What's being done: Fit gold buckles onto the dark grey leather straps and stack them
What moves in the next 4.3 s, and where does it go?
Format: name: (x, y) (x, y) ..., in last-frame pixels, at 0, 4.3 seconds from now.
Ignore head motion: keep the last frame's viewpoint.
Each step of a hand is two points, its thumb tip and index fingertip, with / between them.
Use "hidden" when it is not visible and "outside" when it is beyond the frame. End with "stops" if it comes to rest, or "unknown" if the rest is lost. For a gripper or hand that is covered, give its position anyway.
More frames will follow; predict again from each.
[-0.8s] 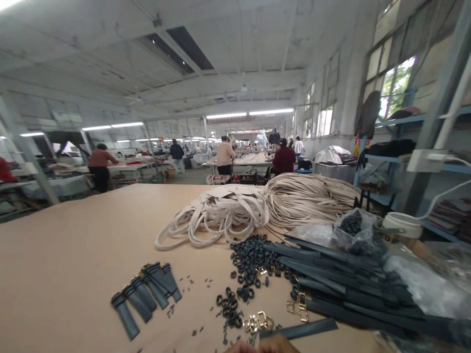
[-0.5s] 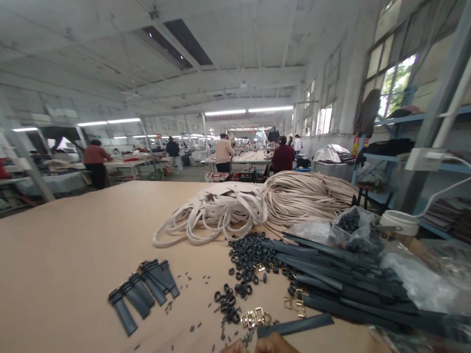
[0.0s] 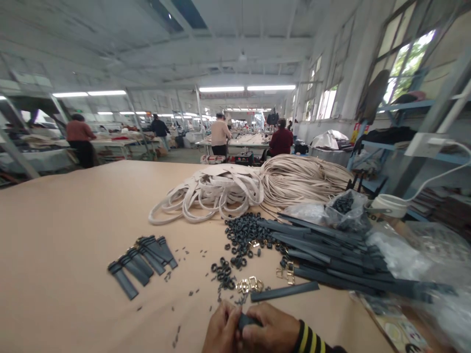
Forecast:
right hand: (247, 336)/(247, 345) (242, 319)/(243, 323)

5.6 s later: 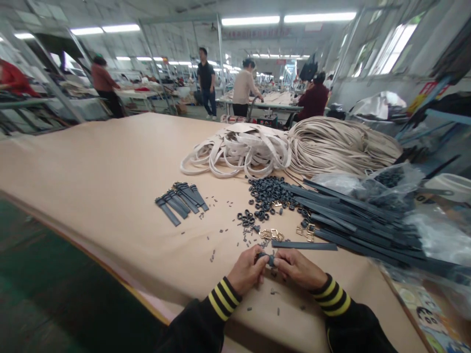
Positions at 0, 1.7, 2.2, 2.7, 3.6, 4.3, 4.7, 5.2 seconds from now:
dark grey leather strap: (270, 262) (273, 263) (231, 223) (211, 213) (176, 194) stops
dark grey leather strap: (304, 245) (304, 245) (304, 245) (304, 250) (279, 274) (284, 280) stops
left hand: (272, 258)/(268, 262) (272, 262)/(269, 259) (221, 212)/(218, 218) unknown

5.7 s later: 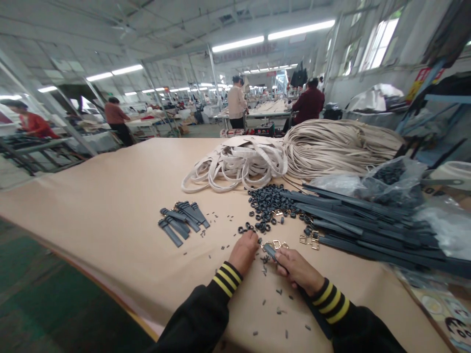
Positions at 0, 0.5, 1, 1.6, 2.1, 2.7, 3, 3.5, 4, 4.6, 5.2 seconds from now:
dark grey leather strap: (293, 281) (272, 255) (269, 258) (270, 257) (288, 260) (281, 250) (279, 252) (276, 256) (280, 253) (278, 268) (265, 260)
gold metal buckle: hidden hidden hidden hidden (267, 245) (269, 251) (270, 255) (272, 262) (269, 259) (267, 253) (269, 263)
small dark keeper loop: hidden (260, 248) (266, 257) (271, 257) (279, 247) (285, 256) (285, 257) (281, 261) (286, 257) hidden hidden
left hand: (256, 244)/(260, 246) (259, 247)/(256, 250) (266, 255)/(263, 256) (267, 252)/(266, 258) (267, 248)/(267, 246) (273, 249)/(269, 256) (273, 252)/(271, 260) (276, 261)/(273, 263) (270, 253)/(265, 257) (267, 249)/(267, 251) (270, 257)/(269, 259)
right hand: (273, 252)/(273, 263) (273, 255)/(276, 266) (271, 258)/(274, 269) (275, 258)/(276, 271) (280, 247)/(279, 258) (273, 256)/(274, 257) (275, 257)/(274, 258) (274, 262)/(276, 264) (275, 260)/(277, 264) (274, 258)/(272, 260) (272, 265)/(269, 271)

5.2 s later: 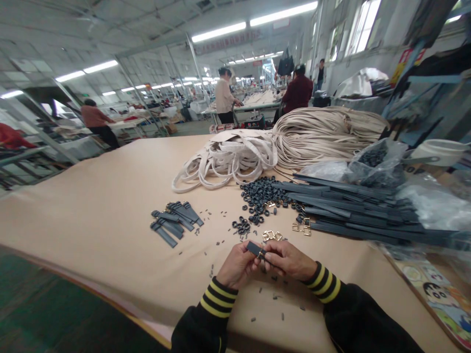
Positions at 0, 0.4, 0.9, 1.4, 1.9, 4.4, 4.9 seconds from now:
dark grey leather strap: (259, 252) (259, 248) (256, 252) (255, 251) (256, 253) hidden (261, 269)
right hand: (264, 256)/(262, 262) (262, 254)/(263, 251) (263, 259)/(262, 262) (263, 255)/(264, 260) (264, 258)/(267, 260) unknown

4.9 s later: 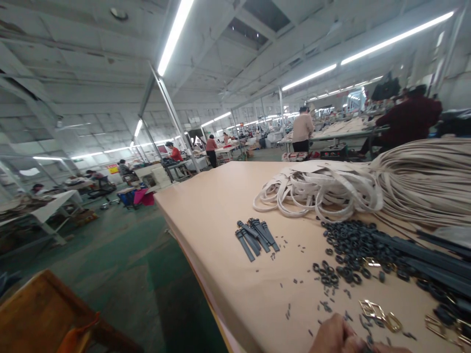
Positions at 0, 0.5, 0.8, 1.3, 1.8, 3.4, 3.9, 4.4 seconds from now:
dark grey leather strap: (365, 349) outside (384, 350) (389, 342) (383, 331) hidden hidden outside
gold metal buckle: hidden hidden hidden (353, 324) (346, 317) hidden hidden (352, 336)
left hand: (361, 343)/(354, 349) (355, 327)/(352, 338) (363, 330)/(357, 339) (373, 335)/(363, 338) (360, 322)/(359, 335) unknown

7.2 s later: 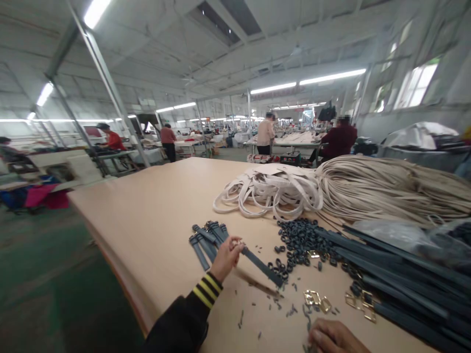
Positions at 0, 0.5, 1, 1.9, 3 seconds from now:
dark grey leather strap: (258, 263) (239, 249) (224, 238) stops

